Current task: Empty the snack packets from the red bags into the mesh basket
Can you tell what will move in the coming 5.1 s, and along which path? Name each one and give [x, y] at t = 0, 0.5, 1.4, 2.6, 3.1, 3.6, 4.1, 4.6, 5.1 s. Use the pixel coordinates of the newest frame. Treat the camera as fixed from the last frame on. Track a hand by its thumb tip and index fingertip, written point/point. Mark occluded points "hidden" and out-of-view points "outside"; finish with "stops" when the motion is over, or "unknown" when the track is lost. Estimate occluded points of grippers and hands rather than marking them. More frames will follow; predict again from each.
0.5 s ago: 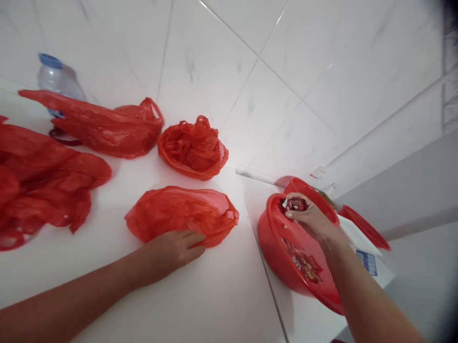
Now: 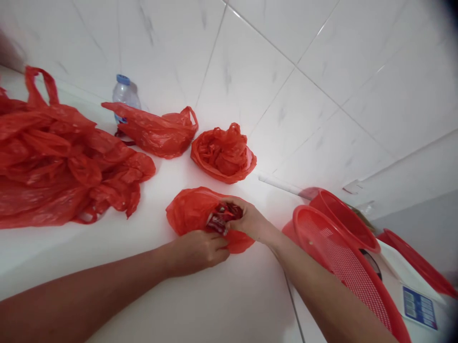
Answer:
red plastic bag: [200, 215] [205, 217] [221, 219] [221, 211] [216, 212] [212, 210] stops
handful of snack packets: [224, 217] [217, 223] [216, 218] [214, 204] hidden hidden hidden hidden [210, 203]
left hand: [215, 248]/[217, 257] [217, 251]/[222, 260] [187, 191]/[186, 184] [187, 185]/[191, 182] [179, 180]/[179, 170] [182, 179]/[178, 169] [191, 188]/[186, 177] [172, 172]/[174, 169] [179, 179]/[173, 179]
right hand: [229, 225]/[221, 203] [247, 222]/[242, 213] [262, 218]/[263, 207] [293, 189]/[269, 188] [264, 193]/[247, 199] [261, 193]/[246, 199] [266, 192]/[256, 194] [257, 205]/[254, 200] [253, 214]/[243, 198]

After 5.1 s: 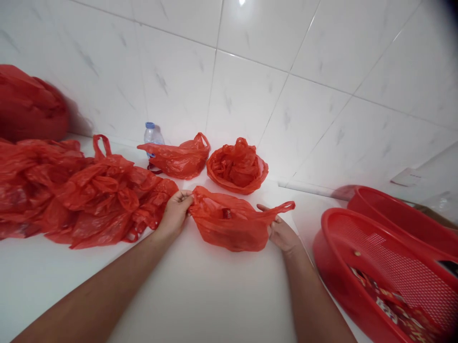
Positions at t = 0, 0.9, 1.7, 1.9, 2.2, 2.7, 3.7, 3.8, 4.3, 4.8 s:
red plastic bag: [230, 222] [233, 214] [223, 235] [225, 237] [227, 241] [228, 236] [228, 237] [229, 236] [236, 234] [236, 235]
left hand: [197, 197]/[193, 197] [196, 199]/[204, 190] [217, 206]/[216, 205] [228, 218]/[228, 199] [230, 228]/[237, 217] [230, 225]/[230, 207] [226, 220]/[224, 220] [226, 222]/[225, 222] [235, 244]/[229, 246] [253, 294]/[247, 298]
right hand: [272, 223]/[260, 208] [283, 204]/[272, 200] [247, 205]/[226, 207] [228, 219]/[224, 199] [227, 215]/[225, 217] [238, 206]/[235, 216] [241, 219]/[233, 213] [240, 219]/[233, 212] [245, 212]/[245, 208] [257, 214]/[257, 209]

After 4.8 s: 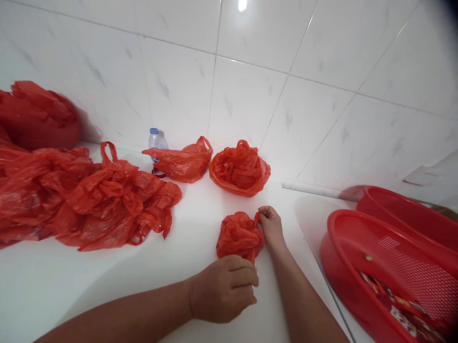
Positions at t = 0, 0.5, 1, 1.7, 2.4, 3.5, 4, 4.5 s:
red plastic bag: [239, 237] [240, 239] [249, 239] [134, 153] [126, 184] [127, 185] [118, 188] [118, 188]
left hand: [255, 298]/[249, 303] [264, 331]/[248, 326] [238, 257]/[241, 239] [110, 143]/[96, 143] [121, 198]/[132, 188] [97, 213]/[117, 185] [43, 172]/outside [17, 192]/[6, 194]
right hand: [260, 217]/[260, 211] [258, 217]/[258, 212] [257, 215]/[254, 215] [251, 216]/[250, 216] [250, 217]/[250, 217] stops

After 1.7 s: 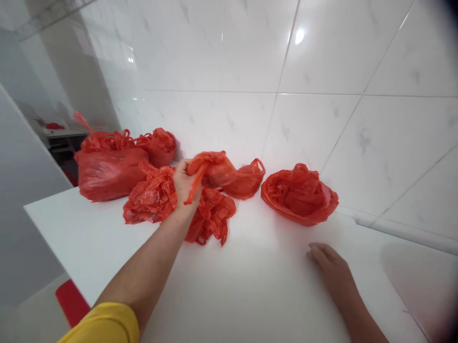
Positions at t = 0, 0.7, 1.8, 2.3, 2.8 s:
red plastic bag: [211, 171] [199, 192] [200, 193] [195, 194] [195, 194]
left hand: [206, 165]/[198, 165] [199, 203]/[205, 196] [186, 211]/[198, 193] [166, 179]/[146, 169] [152, 189]/[147, 190]

